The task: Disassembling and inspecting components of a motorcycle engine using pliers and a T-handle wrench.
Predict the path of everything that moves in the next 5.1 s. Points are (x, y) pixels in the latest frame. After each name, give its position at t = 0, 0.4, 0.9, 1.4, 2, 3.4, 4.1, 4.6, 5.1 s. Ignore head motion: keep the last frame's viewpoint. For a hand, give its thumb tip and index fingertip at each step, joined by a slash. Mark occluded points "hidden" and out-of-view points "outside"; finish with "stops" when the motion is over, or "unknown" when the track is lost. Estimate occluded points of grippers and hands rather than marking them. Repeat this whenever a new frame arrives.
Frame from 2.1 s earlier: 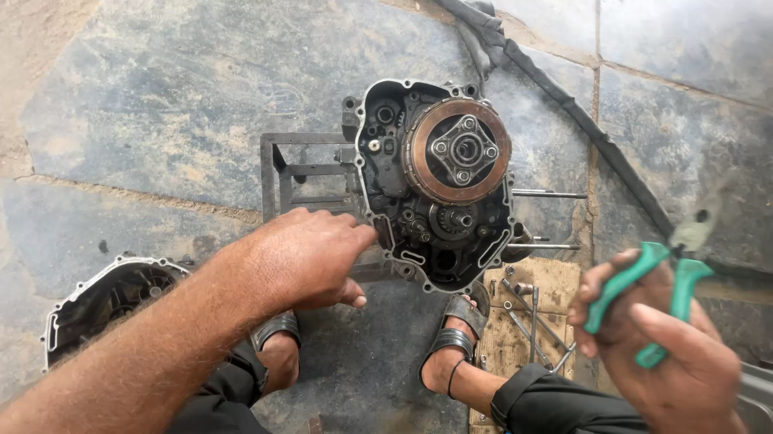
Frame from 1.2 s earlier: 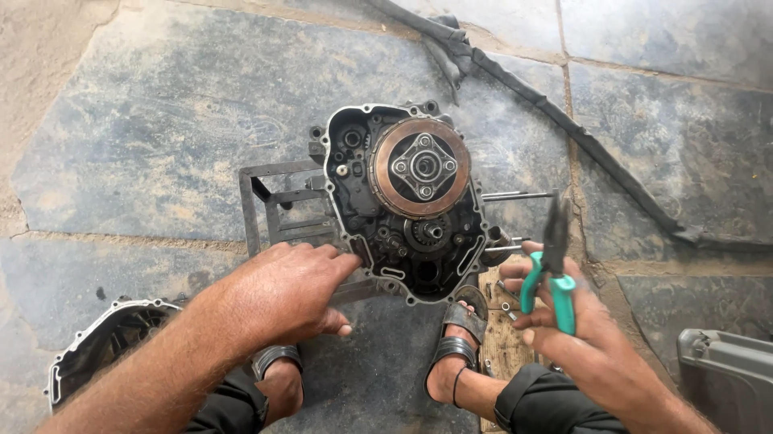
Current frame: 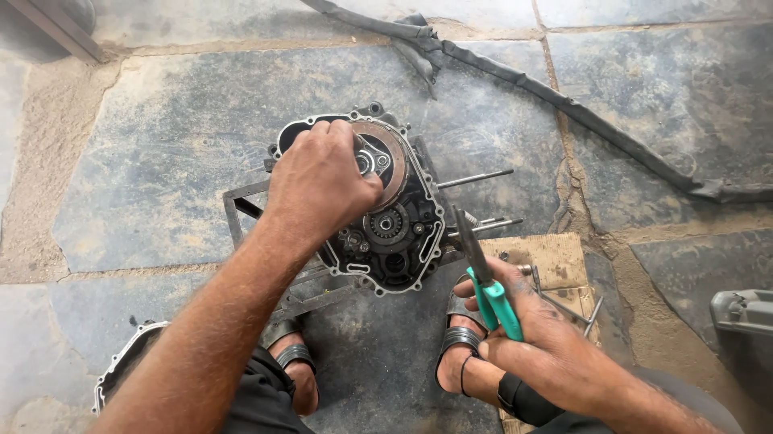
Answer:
green-handled needle-nose pliers: (486, 280) (470, 268) (430, 227) (423, 214) (419, 191) (425, 157) (415, 137) (407, 162) (402, 173)
left hand: (368, 180)/(342, 149) (337, 133)/(341, 131) (362, 186)/(351, 164) (395, 226)/(369, 235) (431, 229)/(420, 217) (410, 186)/(383, 137) (400, 188)/(378, 131) (397, 190)/(367, 143) (396, 199)/(378, 142)
right hand: (491, 346)/(469, 258) (474, 330)/(462, 250) (456, 284)/(434, 212) (438, 228)/(428, 229) (429, 198)/(417, 170) (434, 168)/(471, 145) (379, 66)/(418, 67) (398, 95)/(451, 120) (410, 173)/(431, 175)

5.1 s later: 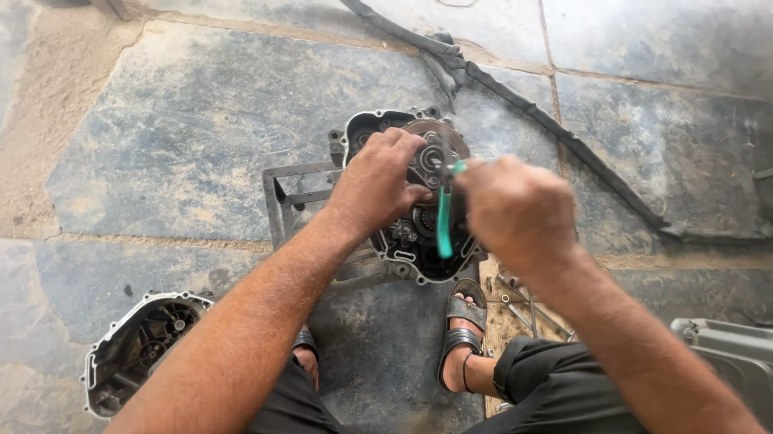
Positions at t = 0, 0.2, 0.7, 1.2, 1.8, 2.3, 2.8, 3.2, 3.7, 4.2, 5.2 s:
green-handled needle-nose pliers: (448, 174) (446, 181) (444, 186) (451, 149) (523, 168) (495, 121) (460, 118) (461, 104) (476, 143) (466, 137) (416, 163)
left hand: (428, 198)/(421, 143) (430, 191)/(421, 144) (433, 225)/(433, 132) (443, 96)/(432, 140) (530, 185)/(518, 154) (416, 202)/(412, 132) (422, 199)/(413, 136) (423, 206)/(419, 137) (423, 203)/(409, 137) (420, 199)/(413, 136) (419, 199)/(407, 158)
right hand: (457, 174)/(475, 179) (470, 207)/(480, 191) (468, 220)/(462, 199) (509, 161)/(517, 137) (520, 156)/(499, 139) (538, 77)/(544, 43) (499, 44)/(476, 42) (505, 21)/(488, 8) (537, 116)/(542, 66) (522, 78)/(509, 67) (406, 173)/(388, 148)

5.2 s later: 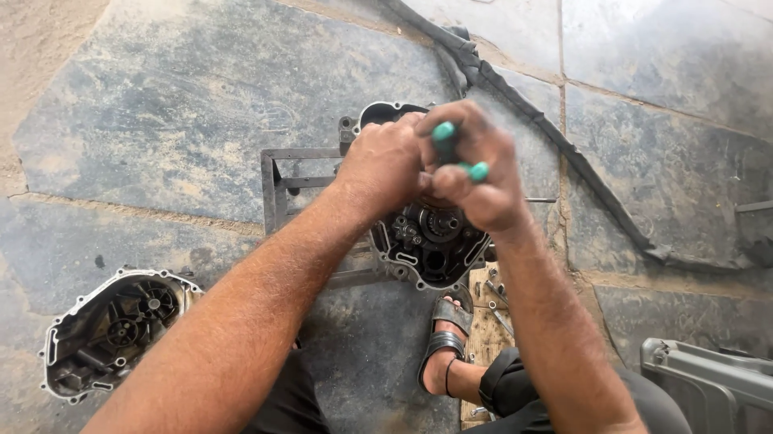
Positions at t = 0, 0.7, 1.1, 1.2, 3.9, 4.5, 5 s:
green-handled needle-nose pliers: (452, 159) (499, 140) (592, 140) (643, 146) hidden hidden (574, 209)
small steel ball bearing: hidden (453, 157) (437, 146) (430, 134) hidden hidden (361, 175)
left hand: (435, 196)/(427, 151) (442, 183)/(463, 136) (445, 170)/(437, 132) (442, 162)/(432, 128) (89, 152)/(74, 133) (333, 92)/(314, 69) (365, 177)/(367, 143)
right hand: (442, 169)/(420, 139) (550, 116)/(512, 92) (692, 111)/(619, 82) outside/(684, 86) unknown

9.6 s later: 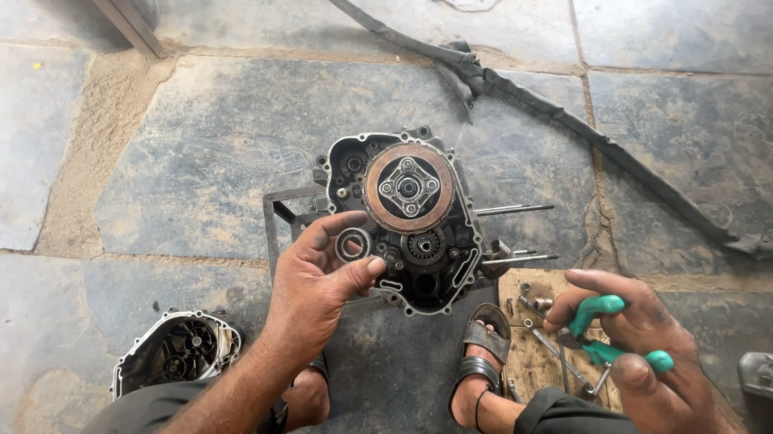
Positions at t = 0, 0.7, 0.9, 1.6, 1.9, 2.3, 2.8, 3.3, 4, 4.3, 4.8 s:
green-handled needle-nose pliers: (589, 340) (586, 339) (587, 340) (476, 382) (473, 373) (485, 351) (503, 341) (476, 328) (471, 337) (518, 298) (464, 274)
small steel ball bearing: (353, 245) (354, 243) (354, 248) (424, 302) (434, 311) (427, 297) (451, 247) (432, 244) (419, 256) (493, 199) (427, 197)
left hand: (378, 264)/(365, 222) (378, 264)/(363, 220) (387, 273)/(363, 229) (427, 325)/(431, 270) (423, 330)/(442, 282) (432, 315)/(439, 271) (442, 308)/(450, 250) (427, 247)/(432, 226) (416, 239)/(418, 201) (375, 236)/(366, 181) (419, 186)/(411, 169)
right hand: (627, 349)/(574, 276) (624, 344)/(580, 280) (625, 346)/(581, 281) (457, 422)/(440, 317) (451, 408)/(440, 308) (467, 373)/(431, 301) (519, 330)/(453, 258) (483, 320)/(423, 248) (480, 327)/(400, 248) (526, 286)/(457, 193) (454, 268)/(421, 192)

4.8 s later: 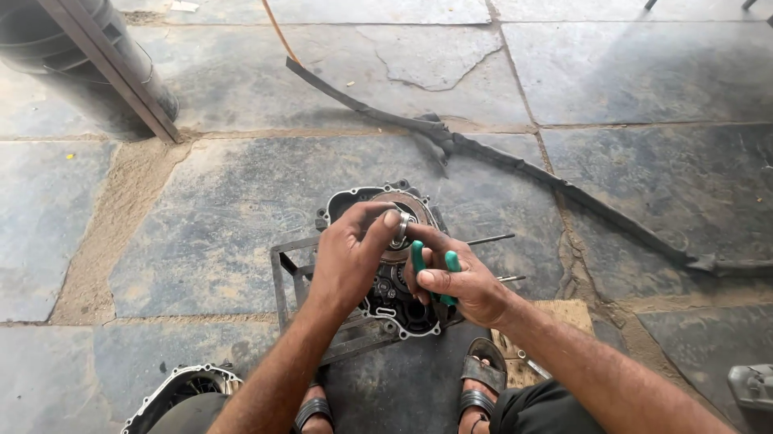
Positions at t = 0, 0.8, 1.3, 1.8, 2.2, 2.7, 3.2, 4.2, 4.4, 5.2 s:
green-handled needle-nose pliers: (435, 283) (452, 277) (432, 298) (442, 290) (447, 291) (428, 309) (440, 310) (455, 313) (471, 287) (463, 280)
small steel ball bearing: (401, 227) (425, 207) (394, 239) (406, 239) (411, 236) (401, 283) (379, 220) (383, 219) stops
left hand: (393, 217)/(388, 209) (375, 239)/(358, 216) (402, 239)/(393, 229) (378, 234)/(376, 226) (396, 261)/(376, 195) (406, 311)/(407, 272) (390, 241)/(375, 213) (389, 233)/(379, 202) (364, 212)/(348, 190) (444, 303)/(424, 297)
right hand: (423, 274)/(397, 225) (458, 268)/(420, 215) (419, 292)/(391, 245) (432, 289)/(398, 243) (437, 286)/(403, 240) (417, 336)/(410, 284) (421, 339)/(404, 280) (437, 336)/(427, 293) (454, 294)/(448, 282) (472, 287)/(494, 215)

